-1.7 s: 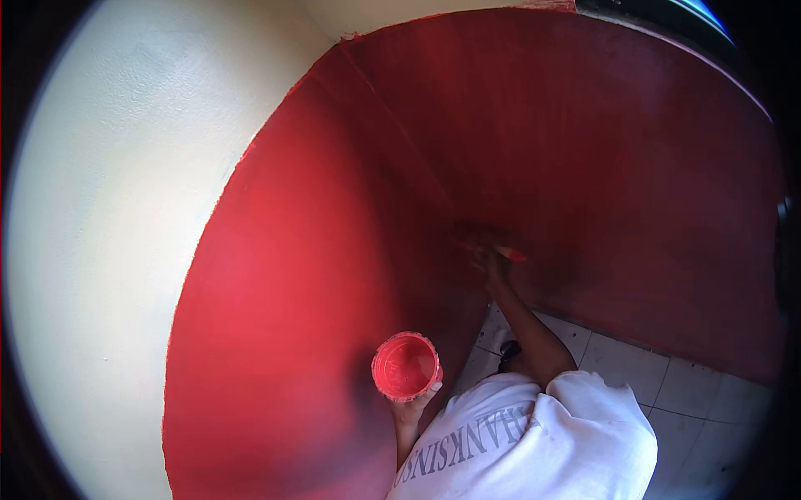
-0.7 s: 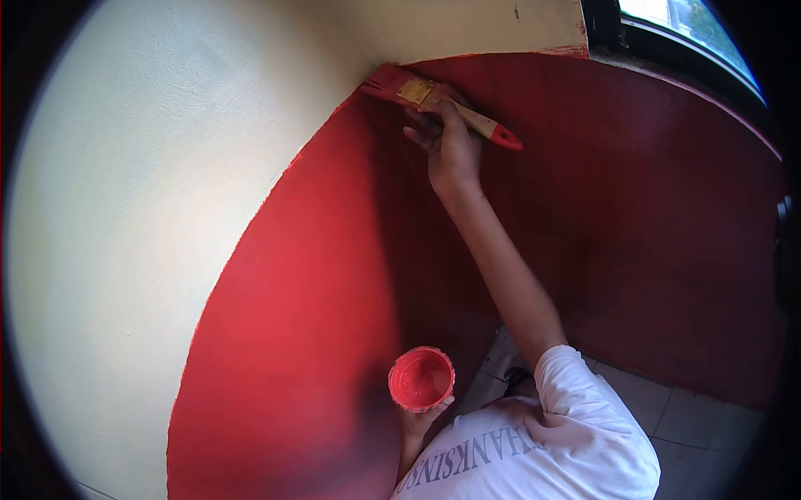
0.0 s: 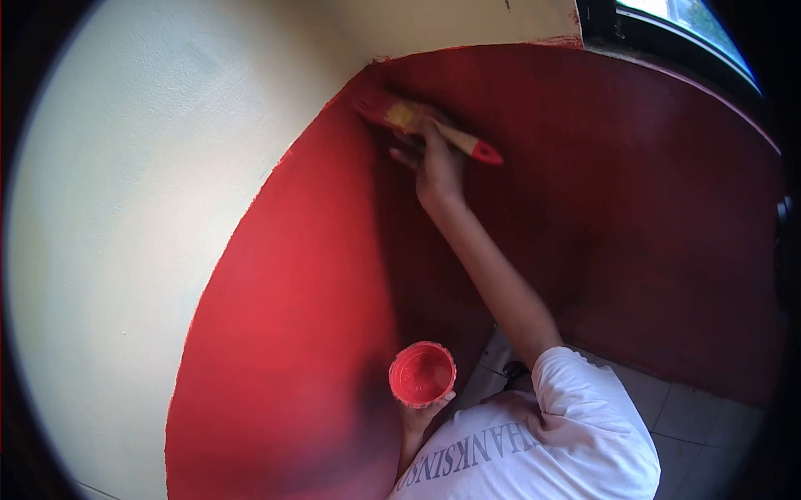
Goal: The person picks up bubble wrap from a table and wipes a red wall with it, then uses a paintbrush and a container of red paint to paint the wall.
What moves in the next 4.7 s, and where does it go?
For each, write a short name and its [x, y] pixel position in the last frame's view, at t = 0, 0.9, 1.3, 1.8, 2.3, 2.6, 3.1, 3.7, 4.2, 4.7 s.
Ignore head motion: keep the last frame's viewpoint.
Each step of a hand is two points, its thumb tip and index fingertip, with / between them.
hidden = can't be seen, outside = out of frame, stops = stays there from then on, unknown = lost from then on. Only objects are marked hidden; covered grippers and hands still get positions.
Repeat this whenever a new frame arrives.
wooden paintbrush with red tip: [425, 126] [439, 161] [494, 249] [470, 190] [499, 243] [442, 117] [510, 251] [494, 303] [384, 375] [378, 368]
small red paint container: [423, 376] [423, 375] [423, 375] [423, 375] [424, 375] [424, 375] [424, 375] [428, 375] [403, 378] [405, 377]
right hand: [425, 118]/[428, 108] [440, 161]/[442, 150] [487, 246]/[490, 237] [468, 196]/[469, 182] [490, 241]/[490, 236] [442, 123]/[445, 108] [504, 245]/[503, 240] [495, 309]/[498, 290] [392, 388]/[375, 375] [387, 382]/[377, 371]

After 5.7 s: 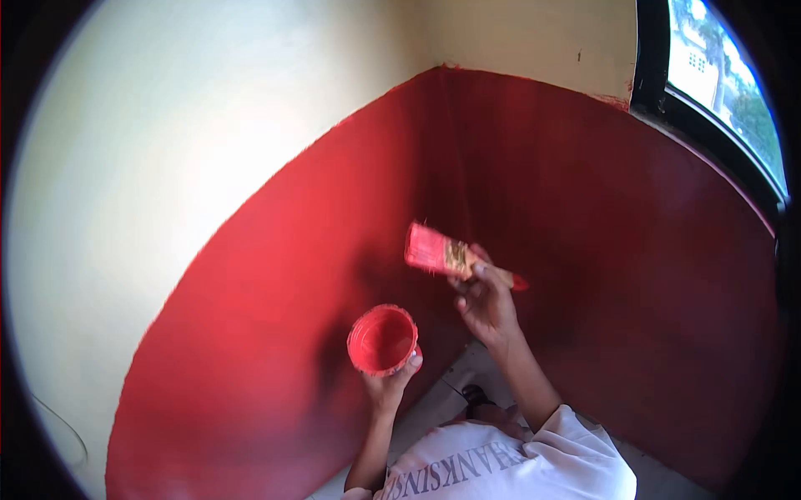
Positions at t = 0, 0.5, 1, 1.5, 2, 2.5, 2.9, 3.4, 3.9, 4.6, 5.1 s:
wooden paintbrush with red tip: [468, 261] [447, 238] [443, 211] [456, 309] [461, 216] [447, 238] [460, 326] [466, 211] [461, 325] [460, 224] [452, 224]
small red paint container: [383, 340] [387, 351] [389, 358] [390, 362] stops
right hand: [478, 266]/[471, 247] [453, 244]/[454, 229] [446, 214]/[450, 204] [455, 307]/[460, 303] [466, 221]/[469, 209] [447, 241]/[453, 231] [459, 322]/[463, 317] [468, 214]/[473, 203] [460, 322]/[463, 318] [463, 225]/[468, 215] [453, 225]/[461, 215]

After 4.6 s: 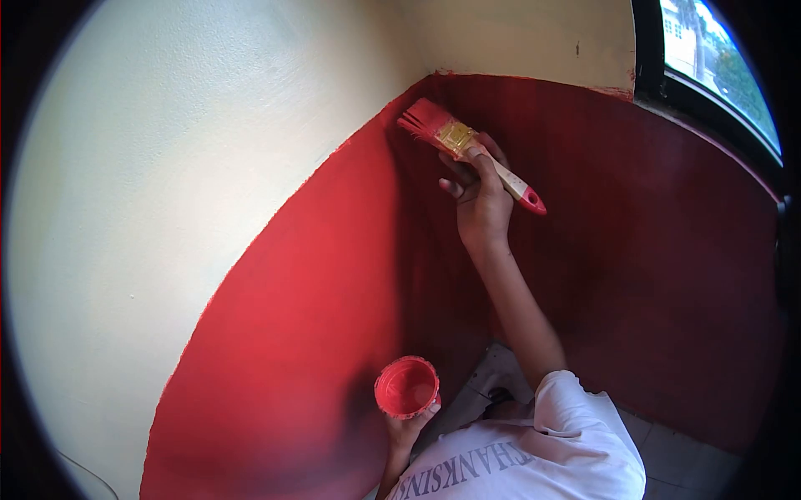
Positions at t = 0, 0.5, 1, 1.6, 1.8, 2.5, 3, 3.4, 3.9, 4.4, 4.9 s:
wooden paintbrush with red tip: [471, 150] [459, 152] [482, 271] [477, 159] [468, 135] [476, 226] [488, 240] [440, 168] [471, 298] [456, 143] [482, 300]
right hand: [477, 149]/[481, 135] [461, 151]/[469, 137] [479, 271]/[483, 262] [483, 163]/[488, 146] [475, 137]/[481, 123] [475, 229]/[480, 216] [489, 246]/[495, 231] [443, 171]/[450, 154] [466, 291]/[470, 283] [460, 147]/[463, 131] [479, 295]/[481, 290]

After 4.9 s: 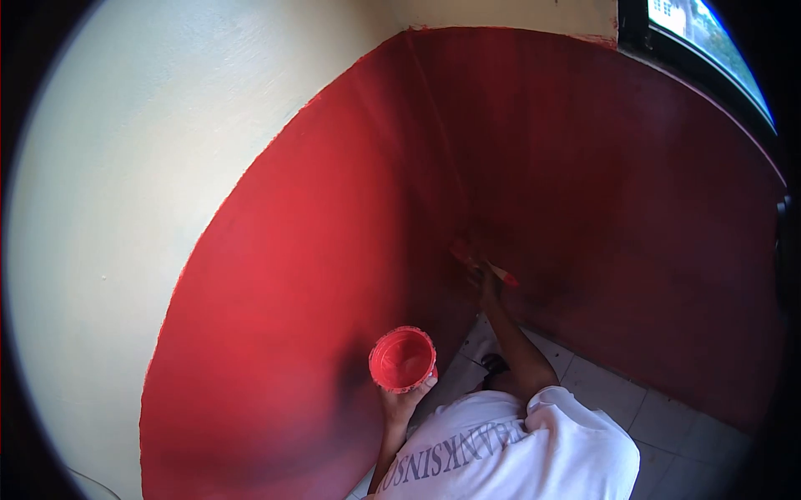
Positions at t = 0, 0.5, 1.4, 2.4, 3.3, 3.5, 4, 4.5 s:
wooden paintbrush with red tip: [483, 264] [475, 101] [512, 292] [376, 346] [409, 359] [422, 391] [495, 391] [575, 379]
small red paint container: [403, 360] [402, 359] [402, 358] [390, 356] [402, 358] [400, 355] [416, 340] [439, 323]
left hand: [437, 378]/[411, 350] [434, 377]/[408, 346] [433, 378]/[409, 349] [415, 378]/[384, 333] [430, 379]/[388, 338] [430, 377]/[386, 338] [460, 366]/[395, 320] [501, 376]/[422, 309]
right hand: [480, 258]/[482, 252] [476, 107]/[481, 89] [511, 293]/[513, 283] [375, 359]/[372, 351] [408, 367]/[411, 353] [416, 396]/[417, 394] [485, 393]/[501, 385] [563, 422]/[590, 417]

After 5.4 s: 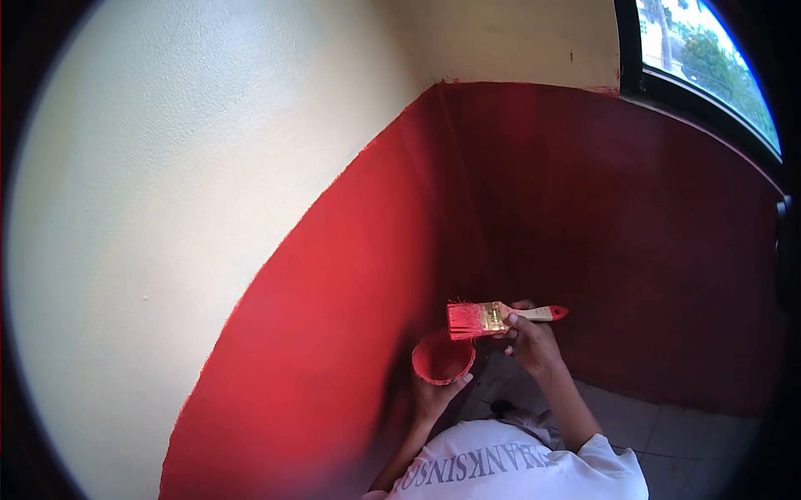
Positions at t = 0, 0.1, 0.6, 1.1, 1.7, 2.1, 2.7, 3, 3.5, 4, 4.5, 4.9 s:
wooden paintbrush with red tip: [506, 316] [523, 305] [551, 247] [534, 229] [533, 240] [512, 324] [492, 176] [476, 174] [496, 296] [498, 210] [464, 183] [458, 188]
small red paint container: [443, 357] [445, 377] [436, 454] [435, 447] [449, 450] [445, 440] [441, 424] stops
left hand: [472, 376]/[447, 344] [475, 400]/[449, 365] [462, 473]/[441, 443] [462, 464]/[439, 438] [476, 470]/[453, 438] unknown
right hand: [514, 314]/[515, 301] [530, 308]/[527, 292] [567, 264]/[564, 231] [547, 238]/[545, 215] [543, 246]/[541, 229] [511, 323]/[515, 314] [503, 180]/[503, 172] [487, 174]/[488, 166] [495, 297]/[500, 287] [506, 215]/[508, 205] [475, 181]/[476, 174] [461, 186]/[468, 179]

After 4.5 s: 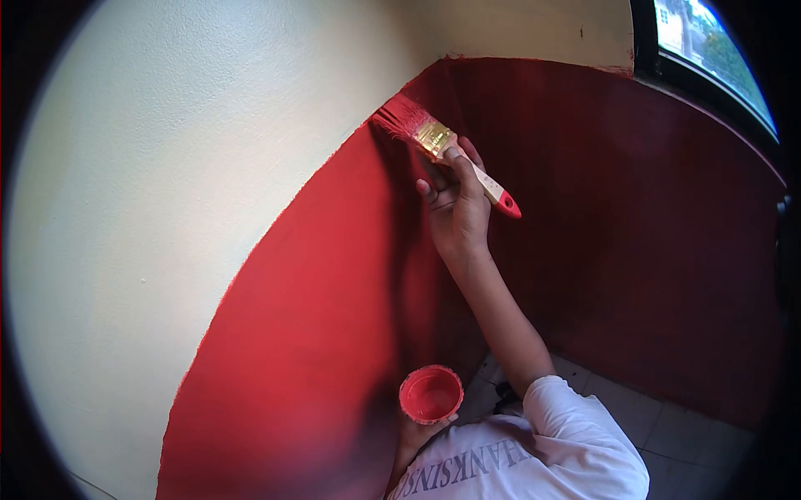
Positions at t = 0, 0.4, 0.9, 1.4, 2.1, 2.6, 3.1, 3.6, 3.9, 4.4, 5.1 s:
wooden paintbrush with red tip: [447, 150] [440, 155] [509, 312] [450, 133] [513, 308] [461, 123] [511, 311] [461, 162] [433, 168] [503, 298] [426, 190]
right hand: [457, 150]/[462, 138] [441, 155]/[453, 144] [503, 305]/[506, 299] [454, 135]/[462, 122] [508, 300]/[512, 292] [463, 128]/[470, 113] [503, 303]/[510, 294] [465, 163]/[473, 149] [435, 169]/[444, 155] [499, 295]/[504, 286] [429, 194]/[440, 177]

